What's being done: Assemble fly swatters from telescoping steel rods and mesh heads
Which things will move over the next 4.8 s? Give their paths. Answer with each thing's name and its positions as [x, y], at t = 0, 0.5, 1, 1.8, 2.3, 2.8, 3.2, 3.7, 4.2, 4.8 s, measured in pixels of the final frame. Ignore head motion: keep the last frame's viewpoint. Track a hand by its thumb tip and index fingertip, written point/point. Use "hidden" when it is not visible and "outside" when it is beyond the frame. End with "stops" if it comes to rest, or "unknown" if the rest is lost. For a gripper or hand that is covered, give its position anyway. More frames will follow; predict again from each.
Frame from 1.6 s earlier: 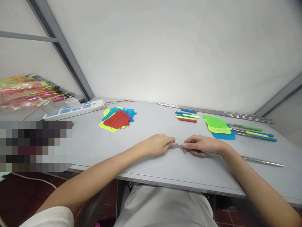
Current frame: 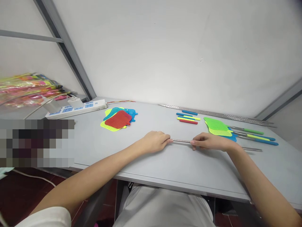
right hand: [192, 144]/[195, 152] [191, 144]/[196, 152] [191, 144]/[195, 152] [189, 145]/[194, 153] [188, 145]/[193, 153] [188, 144]/[192, 153] [187, 144]/[191, 153] stops

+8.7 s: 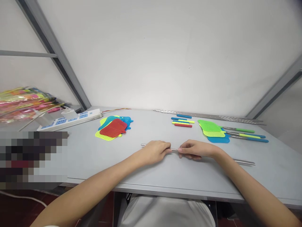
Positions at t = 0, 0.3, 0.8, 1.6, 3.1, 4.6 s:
left hand: [172, 150]/[166, 153] [172, 150]/[166, 154] [172, 151]/[166, 153] [172, 150]/[166, 154] [165, 156]/[169, 157] [174, 154]/[170, 156]

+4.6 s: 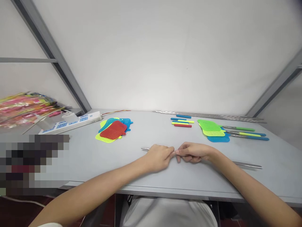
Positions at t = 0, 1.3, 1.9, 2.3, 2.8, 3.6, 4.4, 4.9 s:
left hand: [174, 154]/[170, 157] [176, 155]/[169, 158] [175, 155]/[169, 158] [175, 155]/[169, 158] [175, 150]/[163, 152] [173, 150]/[157, 154] [172, 150]/[160, 157] [171, 150]/[161, 156]

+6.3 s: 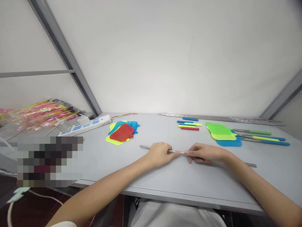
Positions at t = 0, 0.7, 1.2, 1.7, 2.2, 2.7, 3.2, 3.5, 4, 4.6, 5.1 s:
telescoping steel rod: [184, 153] [186, 151] [184, 151] [185, 152] [184, 152] [183, 148] [183, 147] [184, 148] [185, 148] [184, 148] [183, 146]
left hand: [181, 153]/[168, 158] [179, 150]/[167, 156] [178, 149]/[163, 156] [177, 151]/[167, 156] [176, 152]/[170, 151] [176, 147]/[164, 147] [173, 144]/[159, 148] [173, 144]/[160, 149] [174, 146]/[163, 150] [175, 145]/[164, 150] [173, 144]/[159, 145]
right hand: [188, 153]/[192, 164] [192, 152]/[196, 162] [188, 152]/[195, 160] [188, 153]/[195, 161] [188, 154]/[195, 162] [187, 149]/[191, 159] [186, 148]/[189, 158] [188, 149]/[190, 158] [188, 150]/[192, 159] [188, 149]/[190, 158] [186, 147]/[189, 156]

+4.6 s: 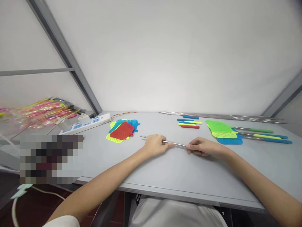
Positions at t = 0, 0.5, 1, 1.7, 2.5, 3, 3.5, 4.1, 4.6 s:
telescoping steel rod: [184, 146] [183, 144] [183, 146] [185, 147] [186, 145] [193, 144] [186, 153] [184, 155] [184, 151]
left hand: [174, 143]/[163, 148] [173, 142]/[159, 143] [174, 145]/[160, 147] [174, 145]/[163, 150] [174, 145]/[163, 148] [169, 142]/[163, 147] [177, 155]/[176, 155] [179, 157]/[176, 158] [180, 153]/[179, 153]
right hand: [188, 147]/[190, 155] [186, 145]/[189, 154] [187, 146]/[190, 155] [189, 148]/[192, 156] [190, 146]/[193, 155] [198, 144]/[201, 153] [189, 153]/[194, 163] [188, 154]/[193, 164] [188, 151]/[192, 162]

